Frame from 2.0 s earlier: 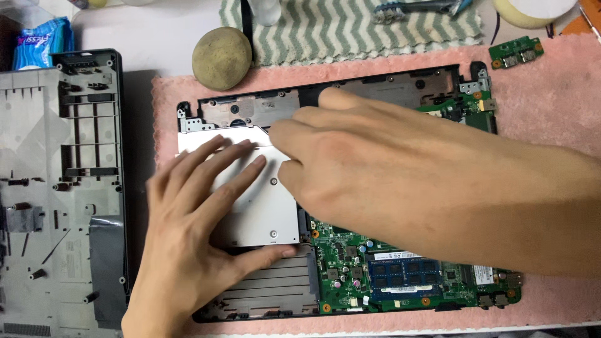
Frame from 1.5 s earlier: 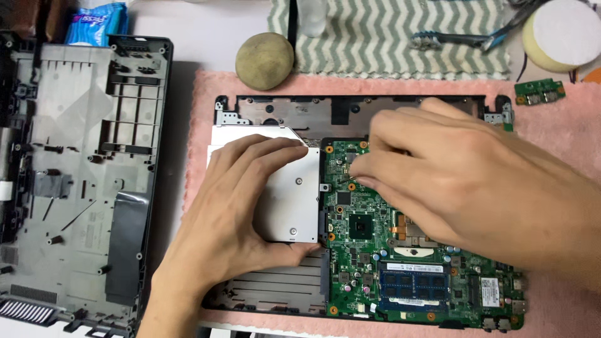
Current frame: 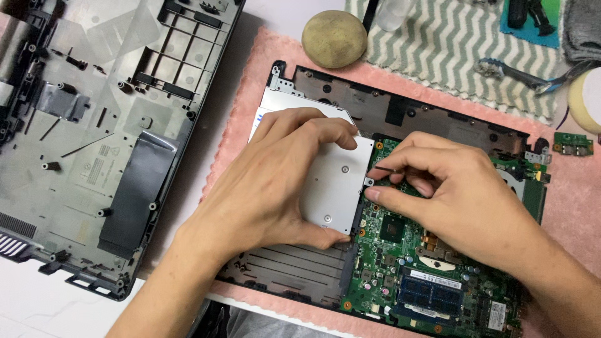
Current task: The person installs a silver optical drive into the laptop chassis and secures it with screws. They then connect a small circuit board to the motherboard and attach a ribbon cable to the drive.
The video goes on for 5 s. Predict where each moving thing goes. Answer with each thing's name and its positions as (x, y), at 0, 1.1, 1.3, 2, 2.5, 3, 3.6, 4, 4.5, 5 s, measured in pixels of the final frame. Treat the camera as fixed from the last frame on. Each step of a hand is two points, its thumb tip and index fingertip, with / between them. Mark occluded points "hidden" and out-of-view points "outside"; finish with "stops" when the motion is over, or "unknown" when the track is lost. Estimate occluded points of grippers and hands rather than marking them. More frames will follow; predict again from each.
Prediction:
thin dark-tipped precision screwdriver: (387, 171) (364, 219) (365, 212) (369, 190) (372, 180) (382, 186) (410, 187) (393, 192) (383, 194) (417, 177)
left hand: (341, 251)/(347, 147) (344, 253)/(345, 143) (341, 252)/(345, 144) (336, 253)/(341, 144) (335, 253)/(341, 143) (337, 255)/(343, 148) (341, 250)/(345, 154) (341, 253)/(348, 150) (345, 255)/(347, 155) (346, 253)/(363, 181)
right hand: (371, 198)/(368, 184) (394, 189)/(395, 211) (375, 194)/(395, 204) (377, 203)/(390, 191) (374, 196)/(386, 187) (384, 202)/(393, 187) (406, 195)/(407, 188) (396, 200)/(394, 190) (390, 199)/(394, 192) (408, 192)/(405, 167)

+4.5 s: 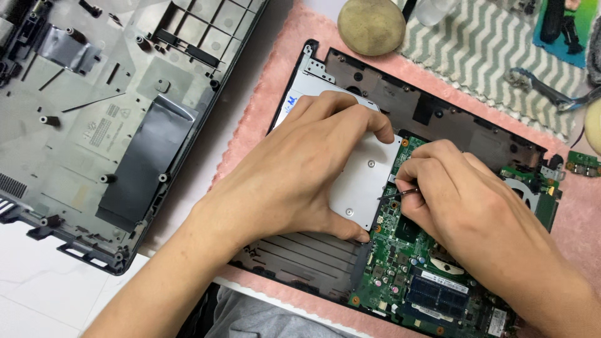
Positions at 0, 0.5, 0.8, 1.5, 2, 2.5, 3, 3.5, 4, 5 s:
thin dark-tipped precision screwdriver: (402, 193) (447, 180) (437, 167) (474, 181) (460, 169) (505, 213) hidden hidden hidden hidden
left hand: (358, 251)/(378, 148) (361, 249)/(391, 177) (352, 251)/(381, 168) (359, 244)/(401, 144) (370, 244)/(396, 152) (477, 216)/(483, 198) (446, 222)/(446, 220) (438, 256)/(424, 243) (432, 221)/(413, 212) (393, 214)/(403, 183)
right hand: (408, 198)/(414, 192) (435, 194)/(436, 167) (434, 181)/(426, 162) (472, 178)/(469, 172) (465, 170)/(465, 162) (482, 210)/(488, 201) (494, 242)/(490, 211) (537, 289)/(524, 270) (509, 224)/(507, 254) (402, 186)/(440, 188)

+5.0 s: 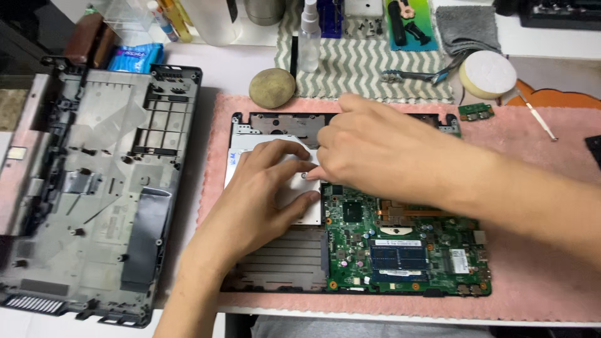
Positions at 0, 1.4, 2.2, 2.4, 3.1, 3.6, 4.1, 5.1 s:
thin dark-tipped precision screwdriver: hidden hidden hidden hidden hidden (387, 23) (387, 23) (378, 10)
left hand: (318, 200)/(318, 177) (255, 199)/(257, 178) (318, 200)/(320, 184) (324, 197)/(321, 189) (327, 185)/(327, 178) stops
right hand: (321, 179)/(350, 170) (314, 188)/(365, 167) (342, 167)/(348, 183) (343, 169)/(356, 186) (399, 10)/(395, 12) (385, 28)/(381, 26) (392, 23)/(386, 29) (376, 26)/(386, 21)

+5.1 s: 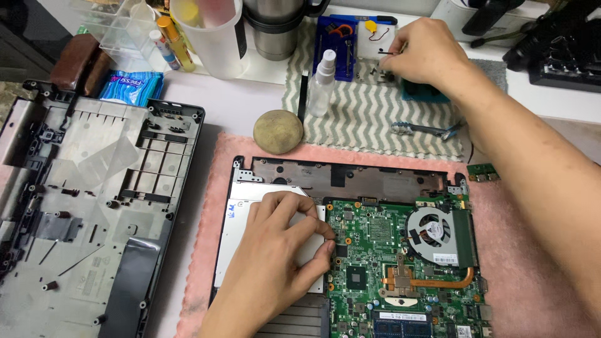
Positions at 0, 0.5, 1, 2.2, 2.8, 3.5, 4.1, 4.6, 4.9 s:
small green USB circuit board: (483, 173) (483, 173) (480, 172) outside outside outside outside (188, 330) (198, 320)
thin dark-tipped precision screwdriver: (388, 53) (503, 141) (503, 184) outside outside outside outside outside outside
left hand: (331, 252)/(330, 244) (333, 252)/(331, 243) (334, 268)/(339, 259) outside/(223, 335) outside/(205, 308) outside/(210, 316) outside/(189, 311) outside/(195, 328) outside/(203, 324)
right hand: (384, 68)/(394, 63) (493, 139)/(486, 131) (491, 173)/(490, 168) outside/(321, 334) outside outside outside outside outside

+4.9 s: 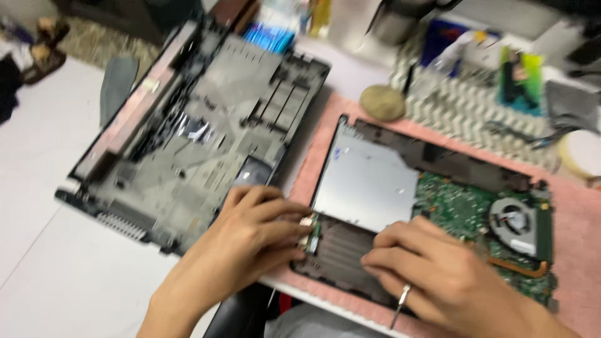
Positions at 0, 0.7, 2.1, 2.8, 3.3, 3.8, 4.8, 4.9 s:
small green USB circuit board: (309, 233) (296, 233) hidden (312, 239) (314, 238) hidden hidden hidden
thin dark-tipped precision screwdriver: (401, 304) (419, 312) (389, 305) (327, 233) (345, 234) hidden hidden hidden
left hand: (305, 262)/(311, 238) (304, 261)/(307, 238) (338, 260)/(347, 251) (287, 247)/(286, 251) (294, 259)/(292, 264) (292, 256)/(296, 255) (282, 257)/(273, 256) (275, 259)/(275, 254)
right hand: (375, 276)/(366, 270) (385, 288)/(379, 285) (369, 262)/(348, 261) (357, 234)/(328, 229) (348, 257)/(315, 247) (304, 252)/(311, 272) (292, 260)/(324, 257) (281, 268)/(317, 252)

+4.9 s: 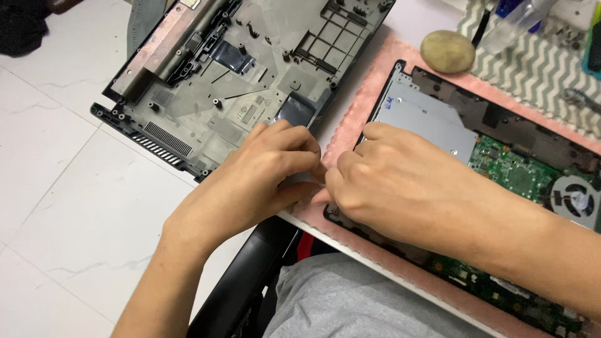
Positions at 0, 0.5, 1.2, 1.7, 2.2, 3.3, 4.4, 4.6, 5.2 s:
thin dark-tipped precision screwdriver: hidden hidden hidden hidden (591, 215) hidden hidden hidden outside
short flat ribbon cable: (481, 28) (481, 28) (481, 28) (481, 28) (481, 28) (481, 28) (486, 49) (567, 102) (451, 244)
left hand: (317, 197)/(318, 191) (311, 184)/(312, 179) (310, 179)/(309, 181) (328, 192)/(328, 189) (375, 200)/(375, 178) (366, 205)/(363, 181) (392, 198)/(392, 175) (398, 189)/(401, 180) (461, 260)/(475, 233)
right hand: (320, 208)/(361, 197) (345, 206)/(370, 199) (379, 190)/(368, 202) (380, 191)/(410, 186) outside (538, 88)/(527, 76) (503, 79)/(501, 65) (581, 120)/(578, 113) (491, 251)/(465, 231)

